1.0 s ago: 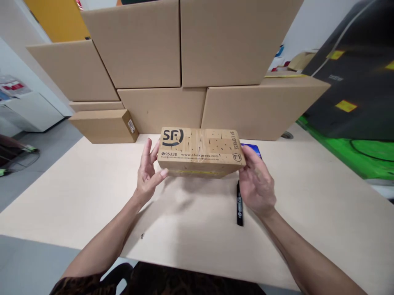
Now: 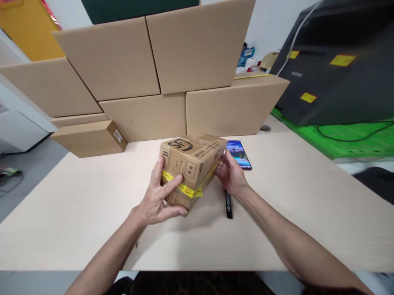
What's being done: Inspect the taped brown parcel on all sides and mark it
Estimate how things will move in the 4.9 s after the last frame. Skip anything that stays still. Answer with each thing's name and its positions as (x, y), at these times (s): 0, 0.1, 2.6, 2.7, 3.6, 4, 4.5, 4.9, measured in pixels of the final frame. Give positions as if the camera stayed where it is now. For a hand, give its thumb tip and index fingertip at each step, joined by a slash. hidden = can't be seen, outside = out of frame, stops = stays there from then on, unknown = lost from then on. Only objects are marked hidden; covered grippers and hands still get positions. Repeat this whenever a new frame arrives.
brown parcel with yellow tape: (191, 170) (189, 171) hidden (192, 161) (193, 162) (174, 155) (177, 156) (183, 161)
left hand: (185, 211)/(180, 178) (172, 191)/(167, 164) unknown

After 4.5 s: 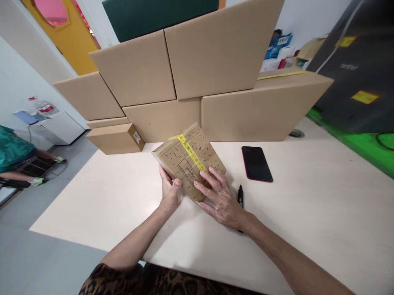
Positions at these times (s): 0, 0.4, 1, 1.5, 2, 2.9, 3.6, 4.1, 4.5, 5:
brown parcel with yellow tape: (190, 161) (195, 166) (209, 168) (209, 164) (205, 169) (207, 172) (212, 169) (203, 172) (203, 171) (201, 163)
left hand: (180, 178)/(169, 158) (178, 170)/(181, 168) (178, 169)/(183, 161) (185, 176)/(182, 163) (175, 168)/(167, 154) (185, 171)/(186, 161) (183, 180)/(181, 155) (165, 160)/(177, 159) (160, 158)/(173, 157) (168, 174)/(169, 152)
right hand: (200, 201)/(193, 184) (219, 178)/(231, 154) (226, 172)/(224, 163) (233, 167)/(231, 162) (231, 166)/(229, 162) (230, 166)/(228, 157) (238, 156)/(227, 160) (239, 163)/(233, 149) (239, 167)/(235, 147) (225, 170)/(219, 170)

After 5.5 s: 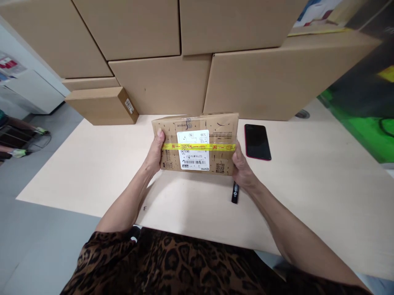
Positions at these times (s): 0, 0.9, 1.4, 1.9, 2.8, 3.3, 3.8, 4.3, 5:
brown parcel with yellow tape: (197, 145) (209, 137) (207, 135) (200, 135) (202, 147) (223, 139) (217, 147) (213, 133) (199, 132)
left hand: (160, 128)/(177, 124) (177, 147)/(177, 124) (178, 148)/(171, 123) (168, 133)/(174, 131) (168, 134)/(175, 132) (179, 146)/(185, 136) (180, 143)/(180, 127) (175, 139)/(168, 124) (170, 139)/(167, 131)
right hand: (230, 153)/(225, 131) (233, 143)/(230, 137) (237, 142)/(225, 137) (211, 167)/(230, 130) (212, 174)/(232, 136) (238, 159)/(274, 116) (244, 144)/(250, 122) (228, 150)/(234, 133) (218, 155)/(220, 140)

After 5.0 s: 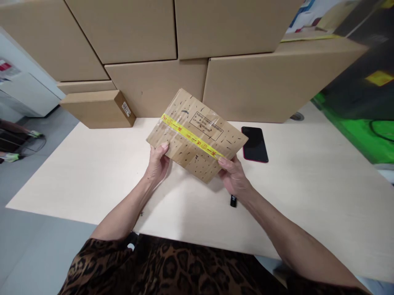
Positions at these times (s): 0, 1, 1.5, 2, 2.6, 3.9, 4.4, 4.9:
brown parcel with yellow tape: (196, 135) (198, 155) (212, 139) (207, 153) (211, 139) (208, 131) (214, 144) (212, 139)
left hand: (168, 143)/(164, 135) (173, 151)/(172, 135) (170, 155)/(183, 141) (175, 149)/(180, 141) (171, 149)/(173, 140) (187, 169)/(170, 130) (187, 164)/(201, 161) (174, 153)/(169, 127)
right hand: (216, 158)/(218, 143) (215, 168)/(217, 141) unknown

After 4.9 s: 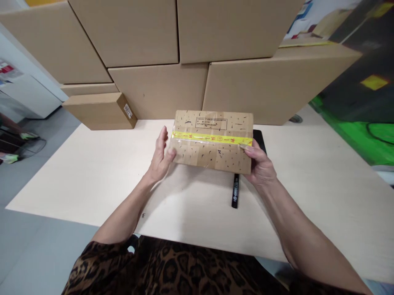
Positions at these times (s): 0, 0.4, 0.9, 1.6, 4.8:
brown parcel with yellow tape: (213, 141) (210, 146) (212, 152) (211, 145) (190, 151)
black marker pen: (235, 190) (235, 190) (235, 190) (235, 190) (249, 151)
left hand: (176, 154)/(170, 128) (181, 156)/(179, 134) (176, 157)/(177, 131) (180, 171)/(168, 123) (173, 141)/(167, 135)
right hand: (241, 148)/(238, 133) (244, 149)/(235, 135) (241, 153)/(241, 129) (224, 173)/(246, 123) (218, 149)/(226, 161)

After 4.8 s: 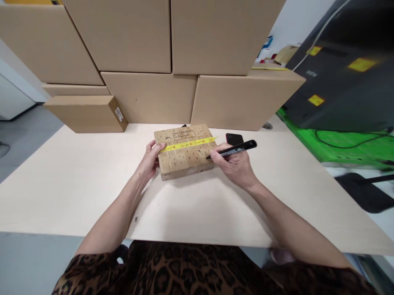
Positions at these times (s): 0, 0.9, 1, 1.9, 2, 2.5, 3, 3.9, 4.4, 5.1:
black marker pen: (234, 150) (225, 186) stops
smartphone with red case: (235, 140) (235, 140) (235, 140) (236, 144) (241, 143) (215, 162) (215, 161) (239, 156) (240, 148) (239, 147)
left hand: (166, 144)/(159, 138) (169, 142)/(167, 142) (169, 142)/(166, 142) unknown
right hand: (209, 149)/(215, 160) (233, 160)/(233, 154) (231, 157)/(235, 150) (231, 138)/(240, 145) (240, 137)/(243, 144) (217, 167)/(221, 155) (214, 169)/(221, 157) (242, 158)/(245, 155) (242, 142)/(249, 151) (233, 152)/(249, 149)

